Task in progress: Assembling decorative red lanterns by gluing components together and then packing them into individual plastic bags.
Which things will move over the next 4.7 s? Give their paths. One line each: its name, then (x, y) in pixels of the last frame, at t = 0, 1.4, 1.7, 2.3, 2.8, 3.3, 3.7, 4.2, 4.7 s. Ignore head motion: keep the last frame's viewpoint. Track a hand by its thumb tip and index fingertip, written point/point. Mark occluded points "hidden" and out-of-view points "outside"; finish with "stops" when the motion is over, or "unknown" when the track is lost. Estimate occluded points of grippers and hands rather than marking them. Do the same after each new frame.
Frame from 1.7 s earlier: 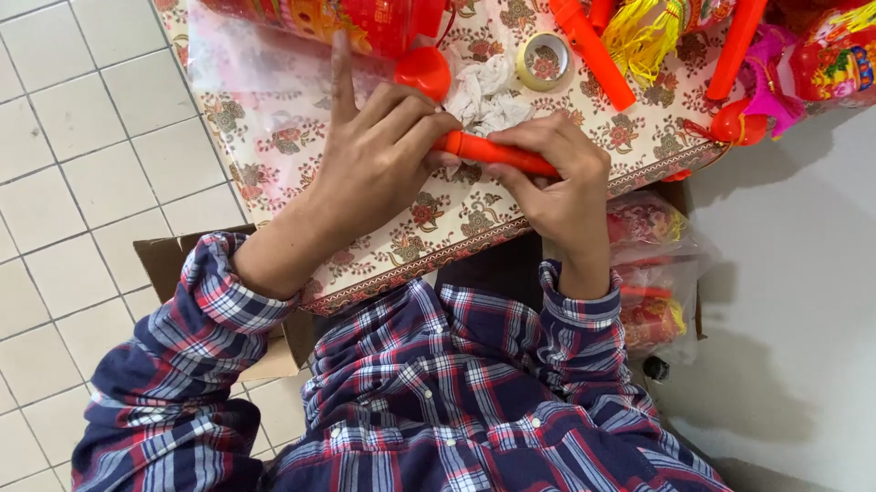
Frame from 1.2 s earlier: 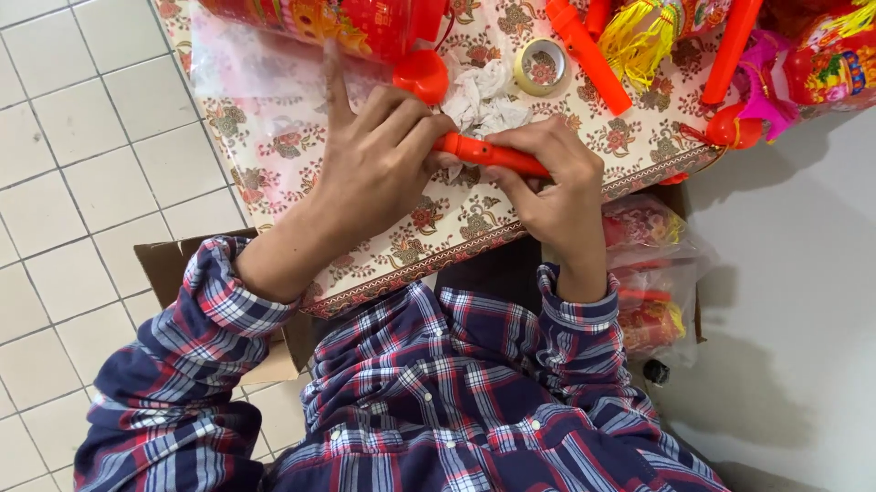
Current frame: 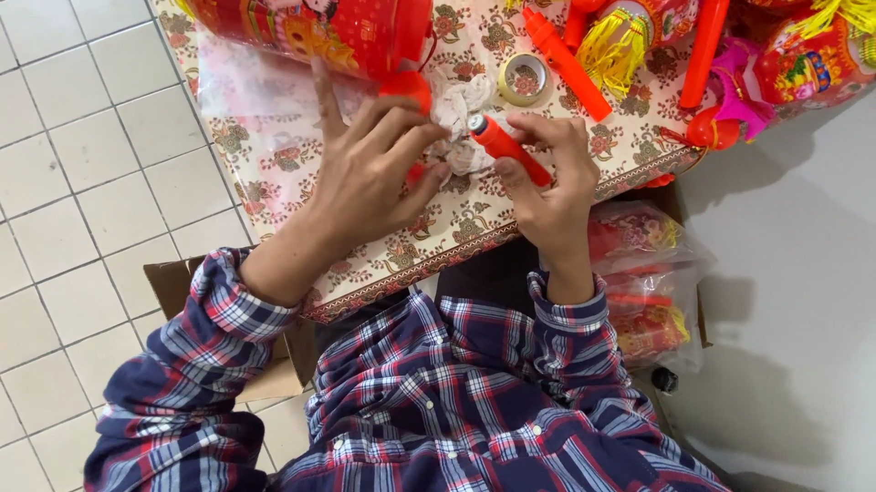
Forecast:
red handle tube: (512, 150) (465, 114) (459, 99) (400, 75) (461, 140) (513, 151) (499, 160) (506, 174) (512, 154)
blue and white batteries: (476, 123) (529, 74) stops
left hand: (456, 162)/(445, 136) (491, 130)/(479, 98) (486, 113)/(505, 126) (409, 85)/(394, 54) (467, 161)/(467, 127) (389, 182)/(412, 159) (465, 172)/(460, 149) (458, 179)/(458, 157) (443, 169)/(441, 146)
right hand: (499, 156)/(515, 121) (544, 100)/(559, 68) (528, 143)/(494, 134) (526, 98)/(535, 70) (456, 164)/(465, 112) (511, 161)/(515, 134) (511, 163)/(518, 151) (522, 179)/(508, 161) (530, 142)/(548, 125)

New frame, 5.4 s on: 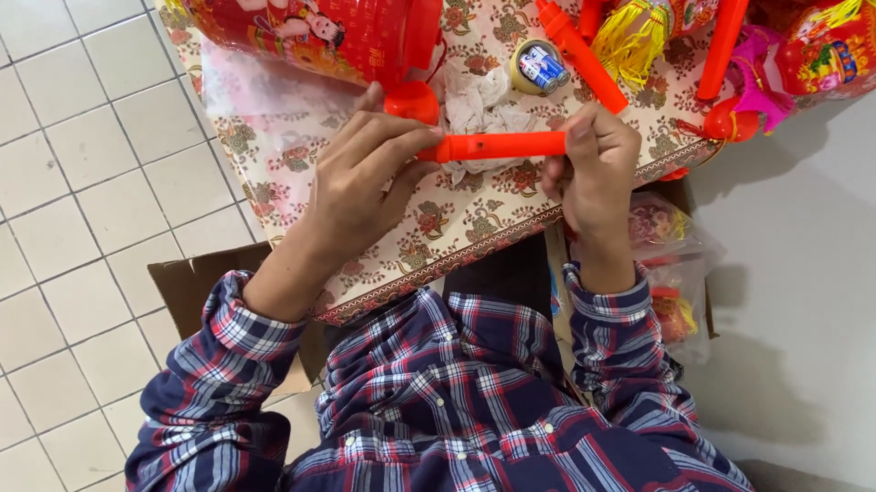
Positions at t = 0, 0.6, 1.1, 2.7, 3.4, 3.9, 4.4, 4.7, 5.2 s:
large red lantern: (312, 36) (312, 36) (312, 36) (342, 69) (320, 70) (306, 86) (346, 78) (384, 102) (379, 108)
red handle tube: (509, 145) (508, 161) (508, 161) (632, 40) hidden hidden hidden hidden hidden
red rounded handle head: (411, 104) (413, 107) (415, 105) hidden outside outside outside outside outside
white wiping cloth: (482, 107) (482, 107) (482, 107) (482, 107) (459, 167) (473, 92) (478, 126) (472, 97) (454, 16)
left hand: (444, 158)/(438, 135) (447, 165)/(446, 144) (445, 167)/(447, 148) (235, 51)/outside (181, 46)/(309, 20) (130, 40)/(266, 104) (262, 91)/(319, 19) (324, 130)/(327, 8) (362, 133)/outside
right hand: (578, 119)/(562, 151) (568, 132)/(534, 182) (570, 135)/(532, 171) (623, 72)/(596, 28) (397, 91)/(418, 112) (441, 169)/(424, 123) (471, 166)/(458, 129) (530, 97)/(525, 129) (435, 41)/outside

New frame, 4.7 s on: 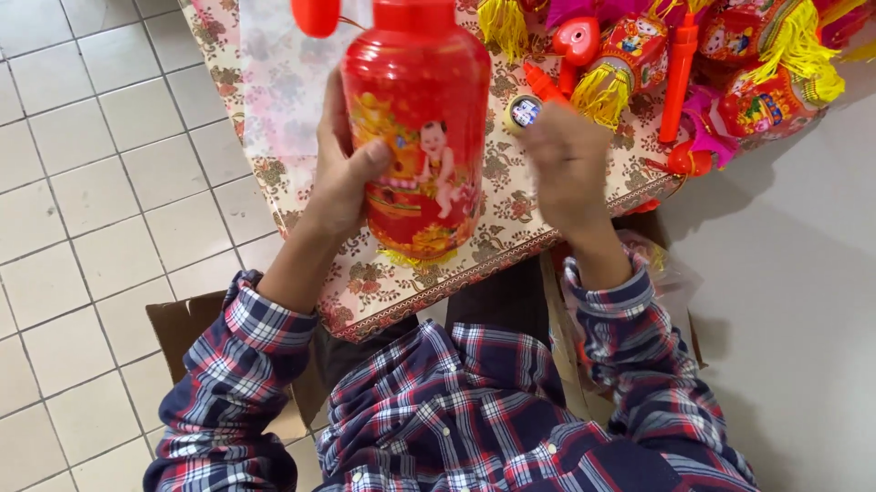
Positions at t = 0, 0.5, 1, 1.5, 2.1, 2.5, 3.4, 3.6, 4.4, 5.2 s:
large red lantern: (418, 137) (411, 141) (398, 120) (405, 122) (391, 131) (453, 169) (378, 141) (339, 124) (375, 113) (413, 141)
red rounded handle head: (315, 15) (314, 10) (280, 22) (285, 31) (287, 23) (372, 10) hidden hidden hidden hidden
white wiping cloth: (475, 141) (464, 74) (488, 125) (497, 185) (423, 132) (537, 73) (440, 112) (416, 151) (408, 193) (489, 130)
left hand: (383, 151)/(380, 66) (409, 155)/(365, 47) (383, 122)/(328, 48) (391, 130)/(328, 46) (362, 126)/(378, 80) (404, 172)/(436, 115) (359, 164)/(431, 117) (350, 155)/(427, 118) (311, 125)/(388, 89) (406, 145)/(438, 105)
right hand: (532, 133)/(529, 160) (464, 89)/(463, 42) (516, 112)/(489, 105) (480, 239)/(483, 195) (421, 210)/(411, 143) (535, 115)/(528, 36) (432, 129)/(438, 26) (416, 185)/(402, 89) (427, 220)/(401, 144) (486, 129)/(509, 42)

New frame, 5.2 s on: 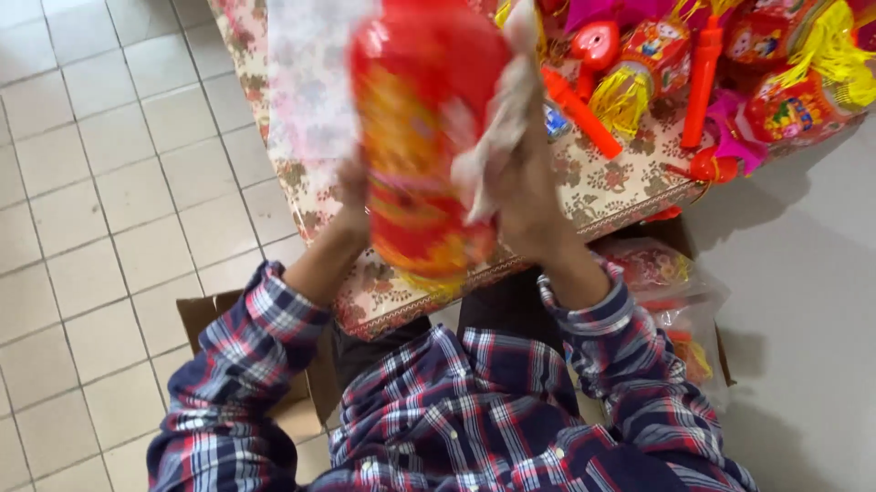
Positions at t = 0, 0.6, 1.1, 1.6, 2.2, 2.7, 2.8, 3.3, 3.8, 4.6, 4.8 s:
large red lantern: (424, 141) (450, 136) (439, 113) (457, 141) (464, 129) (433, 105) (447, 149) (435, 126) (444, 157) (482, 179) (478, 177)
red handle tube: hidden hidden hidden hidden (396, 200) hidden hidden hidden hidden (422, 110) hidden
red rounded handle head: hidden (366, 7) outside hidden hidden outside (428, 3) (420, 14) (428, 6) (482, 12) outside
white wiping cloth: (500, 130) (523, 57) (510, 165) (544, 50) (541, 71) (423, 180) (475, 103) (442, 141) (471, 166) (514, 104) (561, 69)
left hand: (417, 145)/(450, 106) (403, 149)/(436, 88) (390, 148)/(424, 93) (411, 169)/(444, 89) (405, 144)/(386, 46) (411, 116)/(363, 36) (446, 152)/(393, 44) (410, 123)/(370, 41) (403, 152)/(412, 65) (485, 215)/(438, 77) (422, 220)/(409, 60)
right hand: (493, 128)/(517, 43) (519, 81)/(520, 23) (509, 186)/(517, 109) (547, 79)/(559, 4) (533, 94)/(541, 4) (434, 191)/(420, 133) (478, 113)/(500, 20) (429, 153)/(417, 89) (483, 201)/(472, 135) (526, 113)/(485, 75) (581, 97)/(551, 2)

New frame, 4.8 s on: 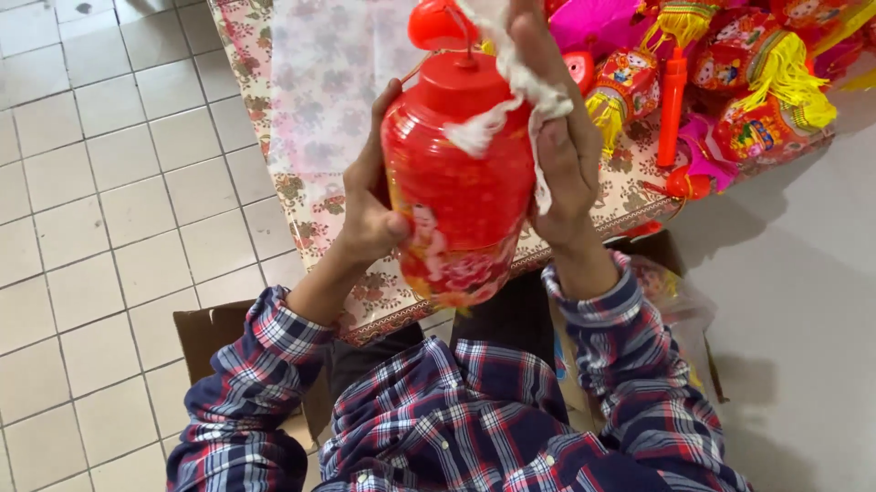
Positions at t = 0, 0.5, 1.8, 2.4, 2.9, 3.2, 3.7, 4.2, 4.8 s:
large red lantern: (458, 184) (413, 125) (437, 153) (288, 121) (136, 168) (89, 180) (83, 177) (73, 188) (267, 176)
red rounded handle head: (441, 25) (332, 10) hidden hidden hidden hidden hidden hidden hidden
white wiping cloth: (527, 89) (483, 139) (508, 144) (453, 149) (498, 149) stops
clear plastic bag: (335, 82) (335, 82) (335, 82) (335, 82) (335, 82) (292, 111) (267, 67) (337, 72) (263, 51)
left hand: (405, 222)/(397, 81) (356, 129)/(349, 58) (406, 185)/(423, 123) (200, 111)/(227, 55) (42, 199)/(100, 131) (8, 224)/(81, 157) (5, 228)/(77, 167) outside/(73, 166) (183, 169)/(265, 156)
right hand: (543, 112)/(516, 33) (481, 158)/(479, 100) (515, 153)/(483, 106) (466, 164)/(465, 144) (379, 184)/(363, 142) (355, 173)/(370, 168) (382, 76)/(372, 81) (448, 43)/outside outside

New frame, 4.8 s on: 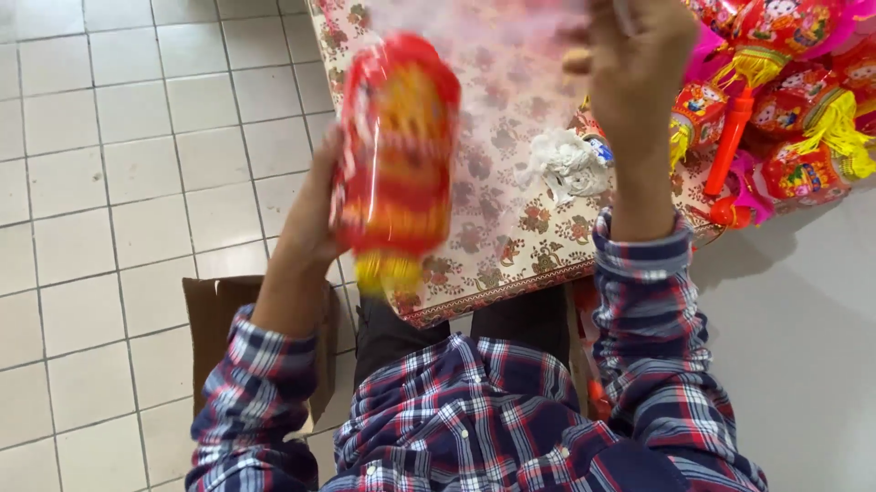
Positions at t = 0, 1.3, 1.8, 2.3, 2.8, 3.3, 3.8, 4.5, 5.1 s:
large red lantern: (397, 153) (313, 249) (322, 269) (410, 323) (417, 292) (434, 232) (464, 179) (469, 148) (459, 139)
red handle tube: hidden hidden hidden hidden hidden (413, 306) (463, 254) (460, 233) (504, 225)
red rounded handle head: hidden hidden (350, 138) (461, 225) (446, 203) (425, 161) (406, 123) (416, 87) (413, 74)
clear plastic bag: (479, 34) (406, 147) (425, 142) (411, 129) (436, 117) (439, 112) (464, 115) (477, 104) (462, 111)
left hand: (332, 134)/(390, 133) (185, 271)/(242, 186) (252, 310)/(299, 226) (383, 350)/(417, 237) (416, 299)/(412, 199) (401, 199)/(413, 179) (411, 193)/(362, 161) (402, 152)/(383, 127) (356, 139)/(379, 150)
right hand: outside (491, 241)/(479, 212) (465, 220)/(466, 218) (456, 180)/(464, 186) (469, 164)/(479, 157) (458, 232)/(460, 159) (469, 265)/(488, 186) (470, 241)/(497, 170) (436, 223)/(473, 155)

